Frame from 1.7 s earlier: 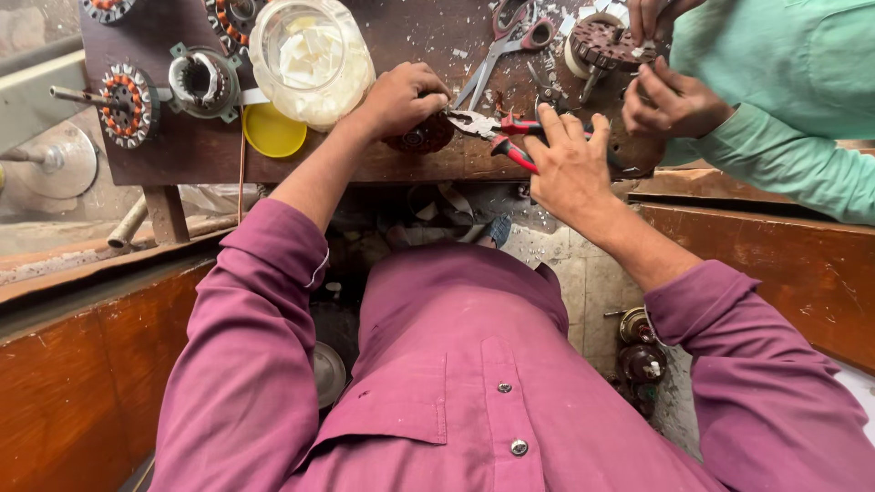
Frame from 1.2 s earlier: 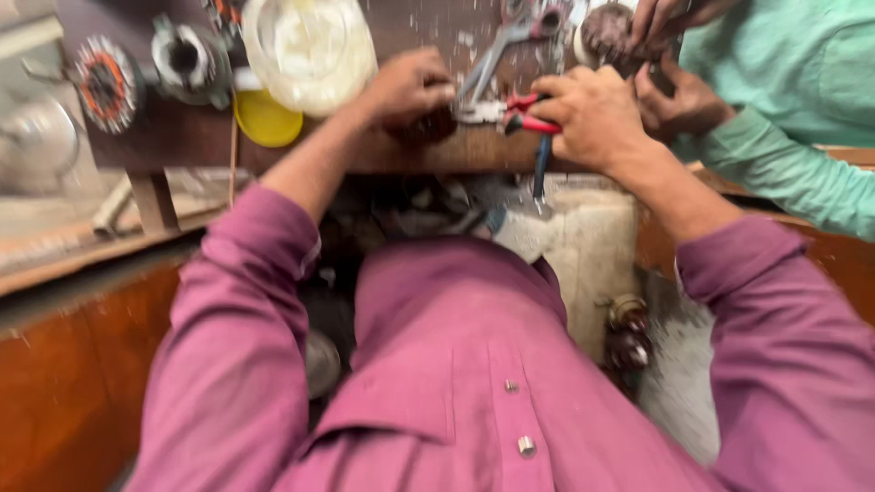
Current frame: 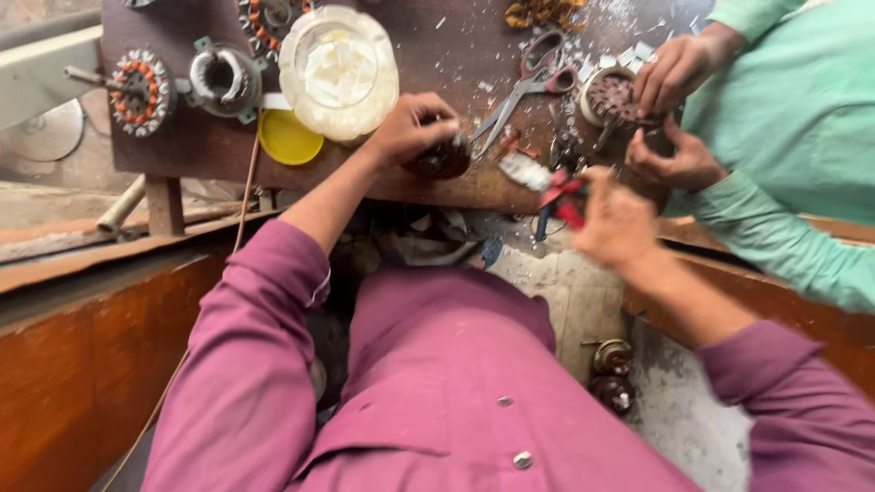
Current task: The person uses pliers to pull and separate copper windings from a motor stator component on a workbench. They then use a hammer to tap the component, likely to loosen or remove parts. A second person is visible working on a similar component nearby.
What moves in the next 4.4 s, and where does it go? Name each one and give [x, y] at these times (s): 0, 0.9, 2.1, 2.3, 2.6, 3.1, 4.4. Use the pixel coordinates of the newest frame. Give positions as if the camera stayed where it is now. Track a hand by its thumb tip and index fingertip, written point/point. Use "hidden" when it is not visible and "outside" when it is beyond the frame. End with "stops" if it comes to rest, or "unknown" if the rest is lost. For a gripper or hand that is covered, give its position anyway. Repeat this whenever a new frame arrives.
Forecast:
red-handled pliers: [554, 187] [526, 187] [571, 161] [542, 173] [541, 170] [541, 172] [596, 161]
dark motor stator with old copper windings: [439, 153] [451, 167] [463, 158] [460, 160] [464, 163] [465, 164] [484, 162]
left hand: [454, 126]/[456, 122] [485, 145]/[478, 138] [489, 129]/[487, 122] [486, 130]/[483, 127] [491, 128]/[485, 129] [492, 135]/[488, 130] [493, 137]/[499, 134]
right hand: [565, 210]/[578, 163] [556, 218]/[556, 197] [600, 182]/[605, 160] [580, 208]/[575, 189] [577, 202]/[568, 172] [589, 199]/[574, 173] [616, 190]/[624, 173]

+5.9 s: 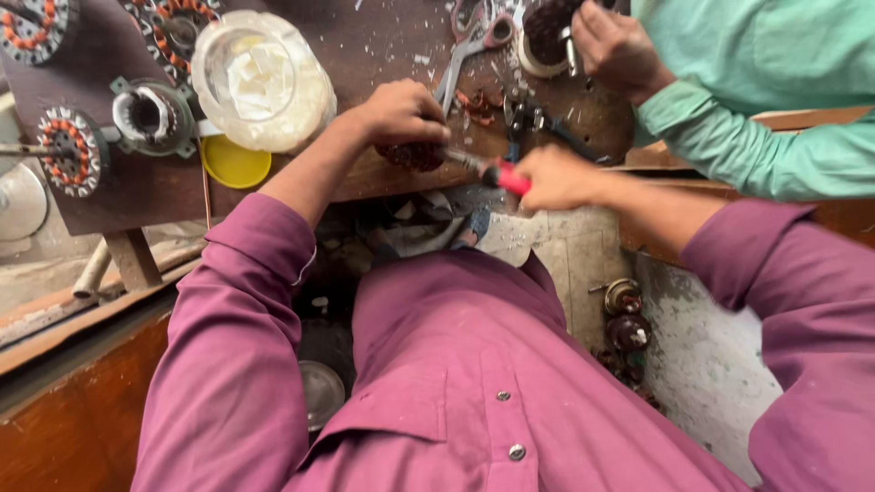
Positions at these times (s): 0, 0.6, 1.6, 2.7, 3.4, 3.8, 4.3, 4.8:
red-handled pliers: [495, 172] [487, 187] [504, 164] [504, 166] [487, 169] [489, 167] [515, 148] [494, 159]
left hand: [448, 137]/[442, 129] [447, 149]/[445, 140] [446, 127]/[446, 126] [448, 129]/[443, 124] [441, 128]/[440, 122] [438, 136]/[436, 130] [418, 116]/[421, 112] [442, 125]/[438, 117]
right hand: [530, 208]/[522, 205] [507, 204]/[506, 200] [532, 184]/[525, 154] [540, 199]/[522, 171] [531, 190]/[523, 167] [525, 199]/[503, 172] [534, 171]/[525, 155] [545, 194]/[525, 166]

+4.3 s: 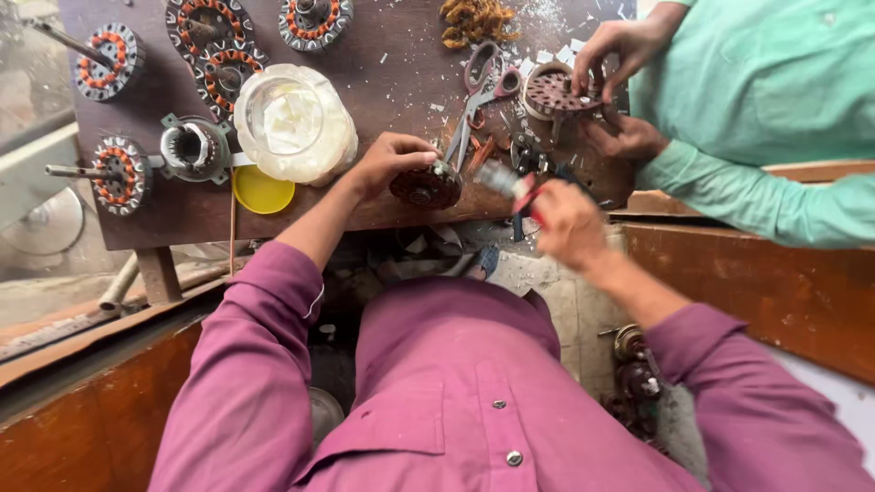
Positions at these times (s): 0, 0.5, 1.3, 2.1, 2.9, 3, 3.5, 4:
red-handled pliers: [522, 190] [503, 199] [498, 231] [535, 179] [502, 205] [506, 190] [501, 225] [533, 186]
dark motor stator with old copper windings: [427, 183] [428, 189] [429, 197] [433, 187] [430, 198] [430, 197] [431, 206] [430, 192]
left hand: [434, 158]/[437, 155] [456, 167]/[453, 159] [464, 180]/[457, 176] [466, 166]/[458, 158] [460, 171]/[459, 168] [461, 171]/[460, 168] [459, 189]/[456, 188] [436, 163]/[444, 161]
right hand: [540, 211]/[532, 196] [550, 233]/[532, 206] [526, 252]/[508, 224] [562, 207]/[559, 181] [541, 220]/[539, 212] [533, 214]/[521, 201] [529, 244]/[521, 212] [551, 211]/[553, 186]

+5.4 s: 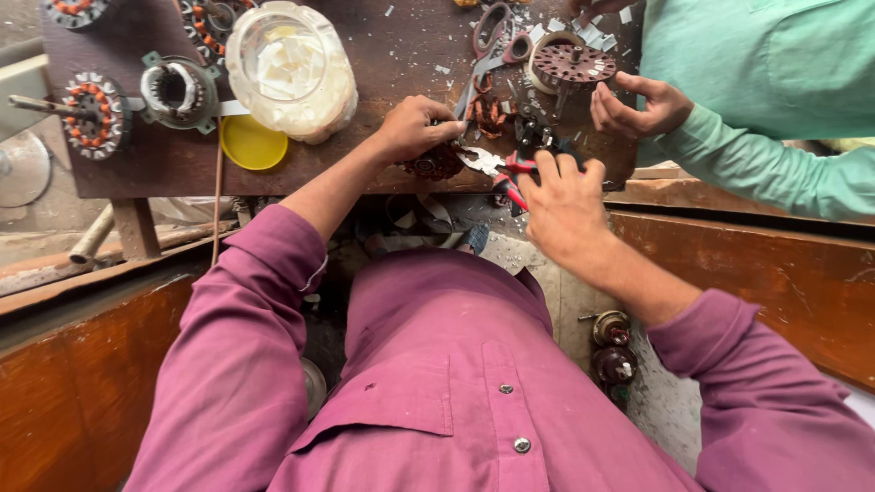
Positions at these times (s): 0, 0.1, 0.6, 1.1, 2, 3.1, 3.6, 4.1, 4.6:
red-handled pliers: [506, 171] [511, 161] [498, 166] [536, 152] [514, 176] [510, 180] [544, 145] [521, 184] [518, 179]
left hand: [463, 127]/[457, 125] [463, 128]/[458, 126] [457, 134]/[455, 134] [440, 118]/[445, 122] [463, 137]/[459, 130] [460, 149]/[455, 143] [455, 135]/[461, 132] [466, 143]/[465, 139] [466, 141]/[466, 137]
right hand: [543, 201]/[534, 181] [540, 187]/[524, 176] [529, 206]/[522, 186] [554, 181]/[545, 161] [551, 214]/[539, 182] [539, 219]/[526, 209] [562, 176]/[558, 148] [557, 220]/[548, 193] [560, 212]/[544, 184]

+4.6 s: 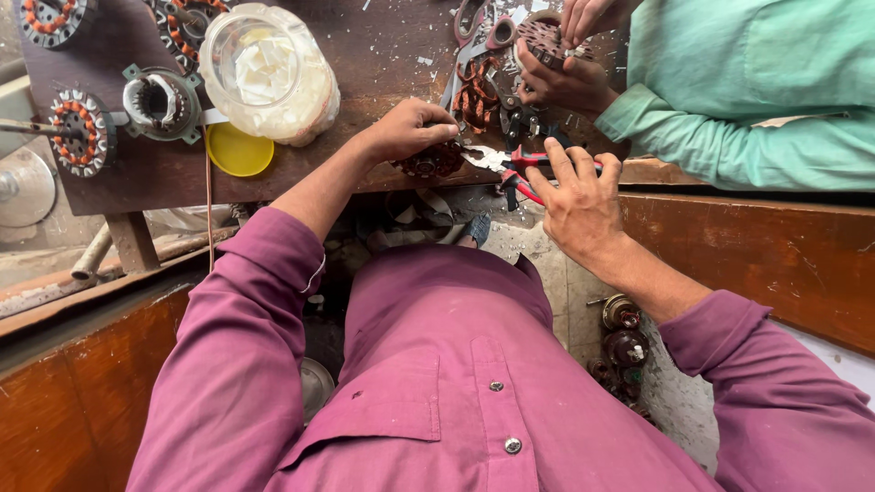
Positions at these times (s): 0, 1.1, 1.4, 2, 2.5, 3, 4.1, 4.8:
red-handled pliers: [509, 165] [500, 155] [504, 197] [477, 191] [518, 139] [492, 155] [501, 172] [484, 188]
dark motor stator with old copper windings: [431, 157] [422, 161] [427, 164] [419, 147] [414, 145] [412, 150] [425, 156] [413, 151]
left hand: [454, 130]/[455, 126] [449, 138]/[451, 128] [457, 151]/[458, 141] [447, 127]/[455, 111] [444, 117]/[438, 107] [438, 124]/[434, 117] [456, 138]/[452, 125] [448, 137]/[449, 122]
right hand: [554, 197]/[536, 169] [531, 159]/[510, 150] [537, 236]/[527, 232] [508, 225]/[488, 210] [553, 179]/[539, 148] [534, 191]/[519, 166] [534, 205]/[515, 154] [505, 220]/[487, 181]

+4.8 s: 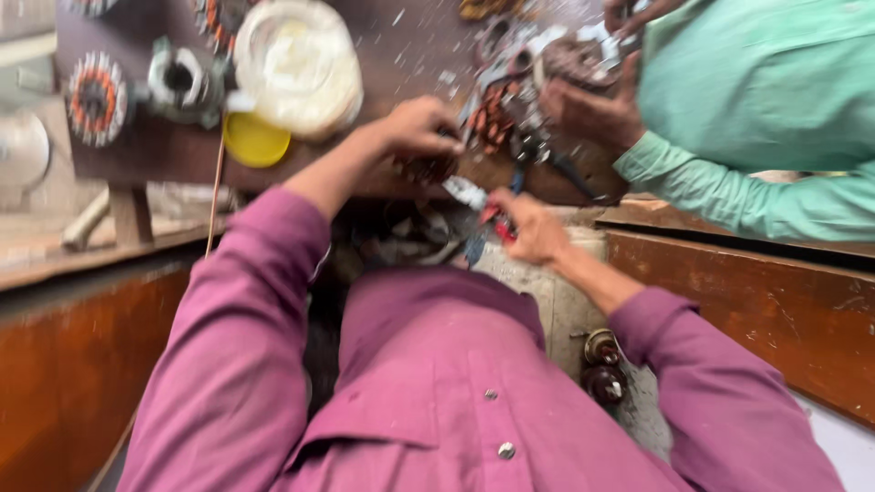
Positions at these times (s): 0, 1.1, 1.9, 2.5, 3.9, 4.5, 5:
red-handled pliers: [489, 208] [503, 189] [508, 174] [501, 207] [546, 140] [503, 202] [508, 198]
left hand: [461, 153]/[463, 140] [462, 140]/[459, 139] [465, 142]/[463, 138] [475, 162]/[468, 152] [461, 136]/[464, 131] [459, 153]/[461, 145] [466, 152]/[468, 144]
right hand: [507, 241]/[493, 201] [537, 233]/[533, 211] [548, 217]/[528, 190] [521, 240]/[511, 219] [572, 175]/[576, 151] [531, 243]/[526, 211] [537, 245]/[534, 217]

